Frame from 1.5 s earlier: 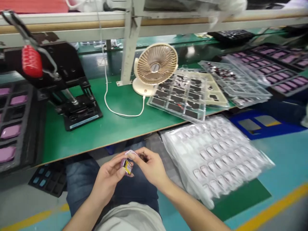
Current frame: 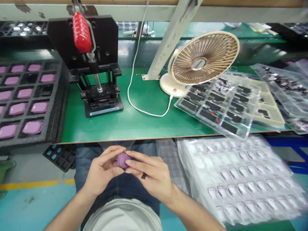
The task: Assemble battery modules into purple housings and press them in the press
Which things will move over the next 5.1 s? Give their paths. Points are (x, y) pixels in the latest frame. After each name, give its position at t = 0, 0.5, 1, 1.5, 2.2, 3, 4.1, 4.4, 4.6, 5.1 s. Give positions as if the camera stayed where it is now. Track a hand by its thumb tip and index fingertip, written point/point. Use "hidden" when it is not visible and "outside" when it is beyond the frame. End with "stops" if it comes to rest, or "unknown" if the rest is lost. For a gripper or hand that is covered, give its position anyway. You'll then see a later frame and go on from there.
black tweezers: (144, 176) (134, 179) (133, 171) (141, 166) (85, 76) hidden hidden hidden hidden hidden
purple housing with battery module: (123, 161) (121, 157) (120, 160) (121, 158) (104, 115) (83, 110) hidden hidden hidden hidden
purple back cover: (124, 160) (121, 157) (121, 160) (121, 158) (104, 115) (83, 110) hidden hidden hidden hidden
closed purple housing: hidden hidden hidden hidden hidden (103, 97) (38, 86) outside outside (6, 67)
red-handled press lever: (82, 33) (82, 33) (82, 33) (82, 33) (84, 34) outside stops
left hand: (122, 169)/(121, 151) (120, 164)/(119, 148) (119, 159)/(117, 151) (115, 157)/(122, 154) (104, 114)/(108, 112) (84, 109)/(82, 103) unknown
right hand: (129, 170)/(125, 164) (128, 167)/(121, 160) (124, 165)/(126, 169) (120, 147)/(129, 162) (60, 61)/(54, 43) (103, 100)/(97, 94) (21, 93)/(24, 82) outside outside outside

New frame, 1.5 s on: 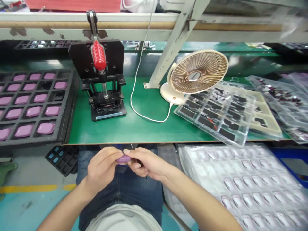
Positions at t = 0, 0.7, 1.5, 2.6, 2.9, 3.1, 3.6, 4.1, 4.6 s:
black tweezers: (142, 167) (99, 86) hidden hidden hidden hidden hidden outside (101, 92)
purple housing with battery module: (124, 158) (109, 119) (90, 114) hidden hidden hidden hidden (103, 102) hidden
purple back cover: (124, 158) (109, 119) (90, 114) hidden hidden hidden hidden (103, 102) hidden
closed purple housing: hidden hidden (108, 103) (53, 91) (21, 76) (1, 72) (26, 74) (49, 77) (49, 77)
red-handled press lever: (99, 56) (98, 53) outside outside outside outside outside outside (86, 50)
left hand: (118, 158)/(125, 155) (108, 119)/(112, 116) (91, 113)/(89, 108) unknown
right hand: (123, 149)/(131, 164) (82, 75)/(76, 62) (108, 106)/(103, 100) (40, 97)/(43, 88) (12, 82)/(19, 77) outside/(4, 74) outside (81, 2)/(94, 7) (94, 67)/(79, 51)

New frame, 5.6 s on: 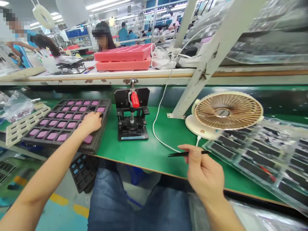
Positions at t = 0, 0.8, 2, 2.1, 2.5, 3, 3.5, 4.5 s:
black tweezers: (188, 153) hidden (142, 162) (142, 163) (177, 155) (170, 190) (164, 192) (186, 141)
black housing with battery module: (100, 116) (105, 127) (129, 161) (128, 160) (128, 163) (138, 170) (138, 170) (135, 166)
left hand: (101, 117)/(102, 115) (102, 127)/(105, 120) (126, 164)/(127, 154) (127, 164)/(127, 152) (129, 161)/(130, 154) (141, 167)/(140, 162) (141, 170)/(141, 164) (137, 164)/(139, 162)
right hand: (189, 149)/(177, 149) (163, 155)/(156, 155) (128, 160)/(136, 168) (128, 161)/(138, 168) (173, 149)/(161, 155) (152, 177)/(149, 171) (145, 179)/(142, 171) (170, 130)/(169, 127)

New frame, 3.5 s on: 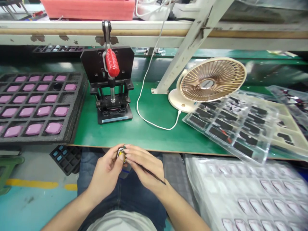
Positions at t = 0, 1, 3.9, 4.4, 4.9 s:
black tweezers: (148, 172) (172, 117) outside (169, 187) (152, 176)
black housing with battery module: (122, 153) (118, 150) (150, 167) (149, 173) (141, 177)
left hand: (125, 153)/(125, 146) (120, 148)/(122, 145) (152, 173)/(147, 164) (145, 172)/(150, 169) (133, 173)/(146, 174)
right hand: (130, 161)/(125, 156) (156, 106)/(154, 103) outside (159, 175)/(156, 174) (143, 180)/(146, 172)

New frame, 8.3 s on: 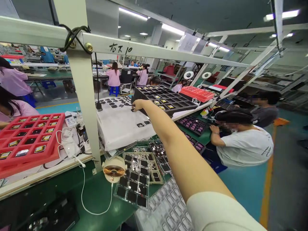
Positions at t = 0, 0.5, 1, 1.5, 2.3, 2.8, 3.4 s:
black tweezers: (133, 106) (142, 113) (141, 121) (120, 198) (107, 209) (103, 223) outside
black back cover: (140, 125) (140, 125) (141, 125) (114, 202) (103, 207) (99, 217) outside
black back cover: (133, 110) (141, 118) hidden hidden (95, 203) stops
right hand: (132, 110)/(133, 108) (139, 118)/(140, 116) (143, 127)/(140, 124) (115, 201)/(116, 200) (105, 210)/(103, 208) (99, 227)/(98, 222) outside

